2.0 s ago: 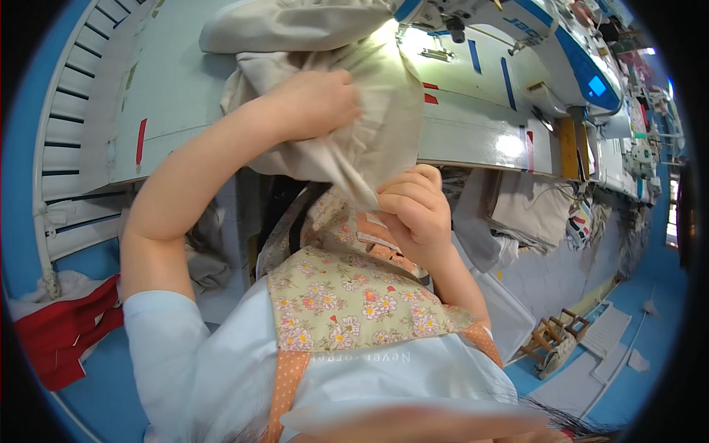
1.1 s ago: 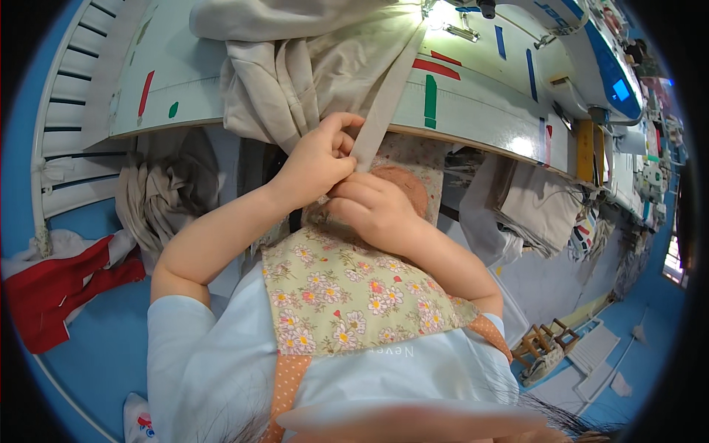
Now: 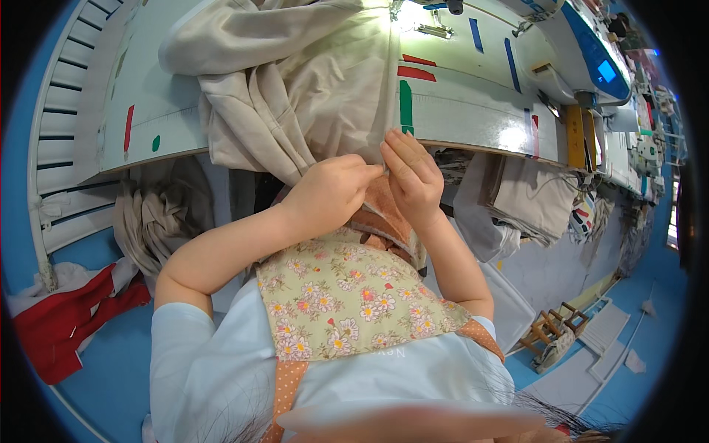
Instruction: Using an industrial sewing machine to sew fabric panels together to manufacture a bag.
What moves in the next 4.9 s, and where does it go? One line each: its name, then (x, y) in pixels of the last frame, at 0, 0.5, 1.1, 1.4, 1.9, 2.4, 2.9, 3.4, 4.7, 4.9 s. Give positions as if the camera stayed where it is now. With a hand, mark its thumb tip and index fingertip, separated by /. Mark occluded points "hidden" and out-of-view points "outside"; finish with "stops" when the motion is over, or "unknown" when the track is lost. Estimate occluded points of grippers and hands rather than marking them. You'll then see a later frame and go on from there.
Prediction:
beige fabric bag: (301, 80) (301, 74) (301, 74) (303, 71) (303, 73) (308, 50) (304, 27) (291, 12) outside (281, 3)
left hand: (363, 184)/(379, 170) (361, 184)/(377, 174) (355, 121)/(375, 106) (359, 123)/(391, 102) (368, 130)/(392, 108) (371, 107)/(398, 90) (373, 79)/(394, 67) (367, 42)/(394, 35) (280, 87)/(287, 82) (278, 87)/(286, 79)
right hand: (389, 159)/(382, 144) (380, 169)/(379, 149) (383, 172)/(383, 156) (391, 172)/(390, 159) (399, 177)/(398, 163) (403, 129)/(397, 111) (402, 96)/(392, 78) (407, 72)/(395, 56) (299, 35)/(298, 37) (304, 25)/(301, 21)

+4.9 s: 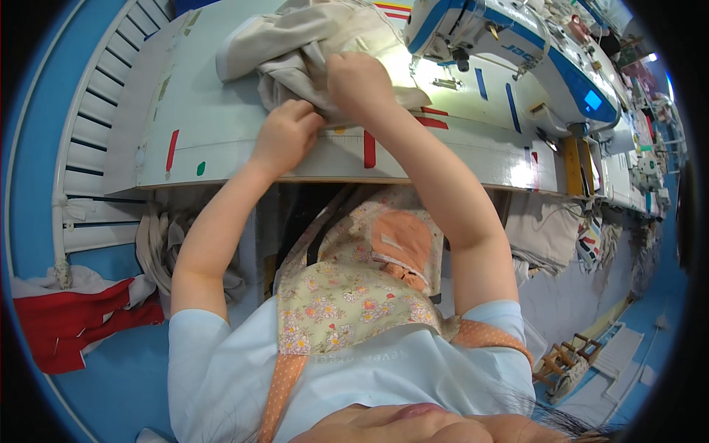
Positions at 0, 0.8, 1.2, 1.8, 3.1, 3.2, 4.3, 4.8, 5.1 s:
beige fabric bag: (316, 55) (358, 120) (349, 96) (341, 135) (337, 114) (337, 113) (340, 122) stops
left hand: (311, 132)/(319, 124) (333, 121)/(346, 112) (358, 139)/(390, 125) (377, 233)/(382, 215) (389, 111)/(391, 101) (388, 110)/(391, 99) (393, 102)/(399, 99) (403, 93)/(411, 92) (405, 97)/(412, 95)
right hand: (335, 78)/(332, 74) (390, 229)/(392, 221) (383, 232)/(385, 223) (383, 246)/(384, 238) (392, 239)/(394, 229) (391, 239)/(393, 229) (388, 236)/(388, 227) stops

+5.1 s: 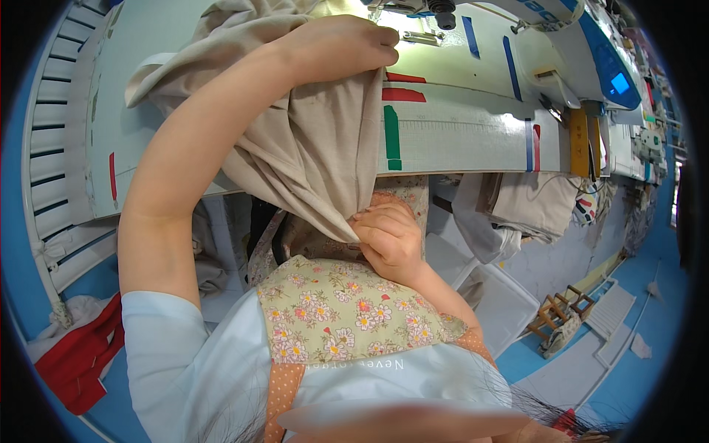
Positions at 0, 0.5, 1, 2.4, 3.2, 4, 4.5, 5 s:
beige fabric bag: (288, 102) (276, 95) (277, 98) (275, 91) (275, 67) (274, 75) (272, 74) (280, 85)
left hand: (370, 59)/(379, 56) (364, 97)/(363, 95) (359, 110)/(378, 95) (359, 110)/(376, 93) (347, 79)/(373, 72) (353, 123)/(371, 113) (374, 115)/(376, 110) (358, 192)/(370, 160)
right hand: (355, 235)/(354, 228) (357, 241)/(355, 232) (364, 237)/(359, 228) (366, 216)/(363, 207) (371, 185)/(365, 176) (369, 189)/(367, 174) (363, 194)/(368, 178) (399, 165)/(393, 153)

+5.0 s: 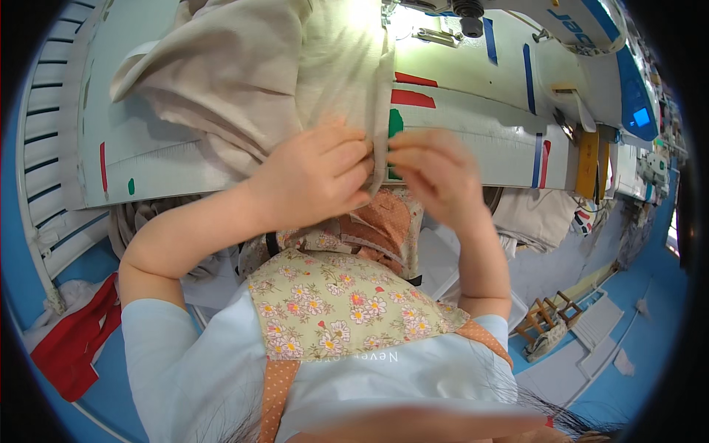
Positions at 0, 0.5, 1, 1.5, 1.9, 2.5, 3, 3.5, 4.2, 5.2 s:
beige fabric bag: (277, 78) (275, 85) (277, 89) (277, 84) (279, 78) (274, 69) (275, 61) (273, 58) (271, 54) (271, 51)
left hand: (353, 197)/(369, 165) (357, 214)/(358, 204) (353, 217)/(365, 199) (351, 212)/(364, 198) (347, 209)/(355, 199) (351, 98)/(372, 78) (352, 105)/(376, 85) (351, 83)/(382, 63) (360, 86)/(388, 70) (355, 88)/(382, 76)
right hand: (400, 172)/(395, 160) (392, 144)/(383, 140) (379, 136)/(384, 132) (387, 183)/(374, 162) (374, 184)/(368, 164) (378, 190)/(374, 174) (369, 201)/(373, 178) (379, 188)/(373, 176) (384, 190)/(379, 173) (387, 175)/(380, 157)

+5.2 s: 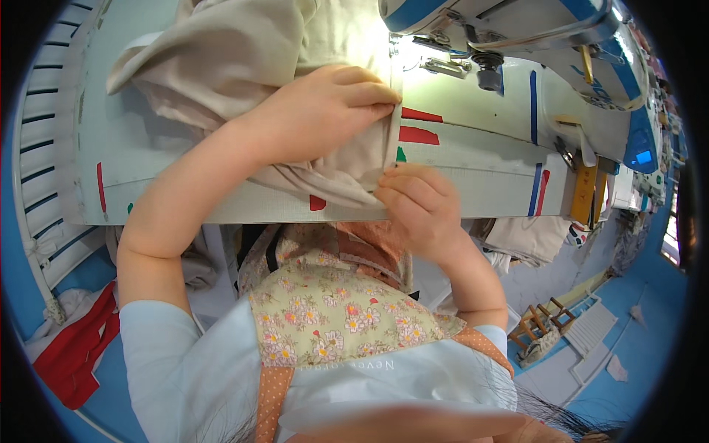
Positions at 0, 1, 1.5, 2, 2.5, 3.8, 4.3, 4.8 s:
beige fabric bag: (271, 78) (271, 72) (270, 73) (270, 59) (268, 40) (264, 24) (264, 17) (259, 23)
left hand: (358, 119)/(386, 106) (351, 129)/(385, 119) (347, 190)/(384, 152) (335, 164)/(386, 139) (336, 133)/(390, 109) (346, 102)/(387, 88) (345, 82)/(391, 69) (345, 72)/(389, 62)
right hand: (388, 209)/(381, 192) (385, 196)/(379, 178) (383, 203)/(379, 185) (388, 183)/(382, 165) (393, 154)/(388, 137) (398, 120)/(386, 106) (403, 107)/(391, 89) (401, 99)/(390, 83)

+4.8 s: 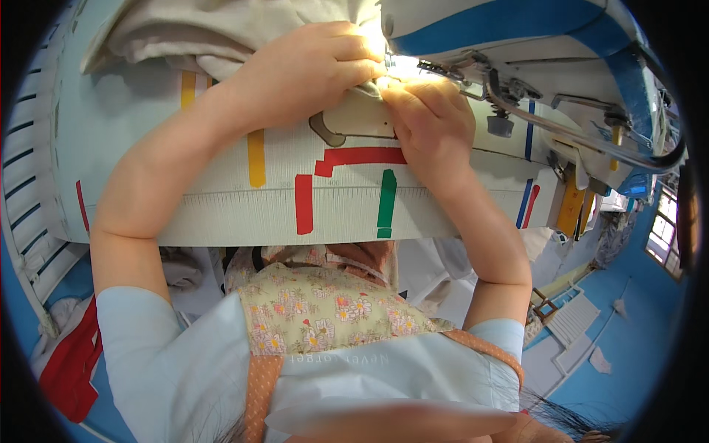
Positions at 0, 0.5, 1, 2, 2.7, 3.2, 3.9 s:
beige fabric bag: (238, 24) (228, 27) (186, 90) (118, 184) (242, 124) (233, 141) (287, 157)
left hand: (333, 79)/(382, 70) (339, 72)/(377, 60) (191, 211)/(213, 199) (181, 187)/(178, 154) (208, 121)/(214, 78) (204, 227)/(208, 202) (112, 142)/(112, 126)
right hand: (392, 109)/(383, 94) (400, 100)/(394, 88) (387, 125)/(381, 120) (337, 110)/(272, 66) (470, 219)/(476, 187) (504, 196)/(504, 184) (331, 141)/(328, 114)

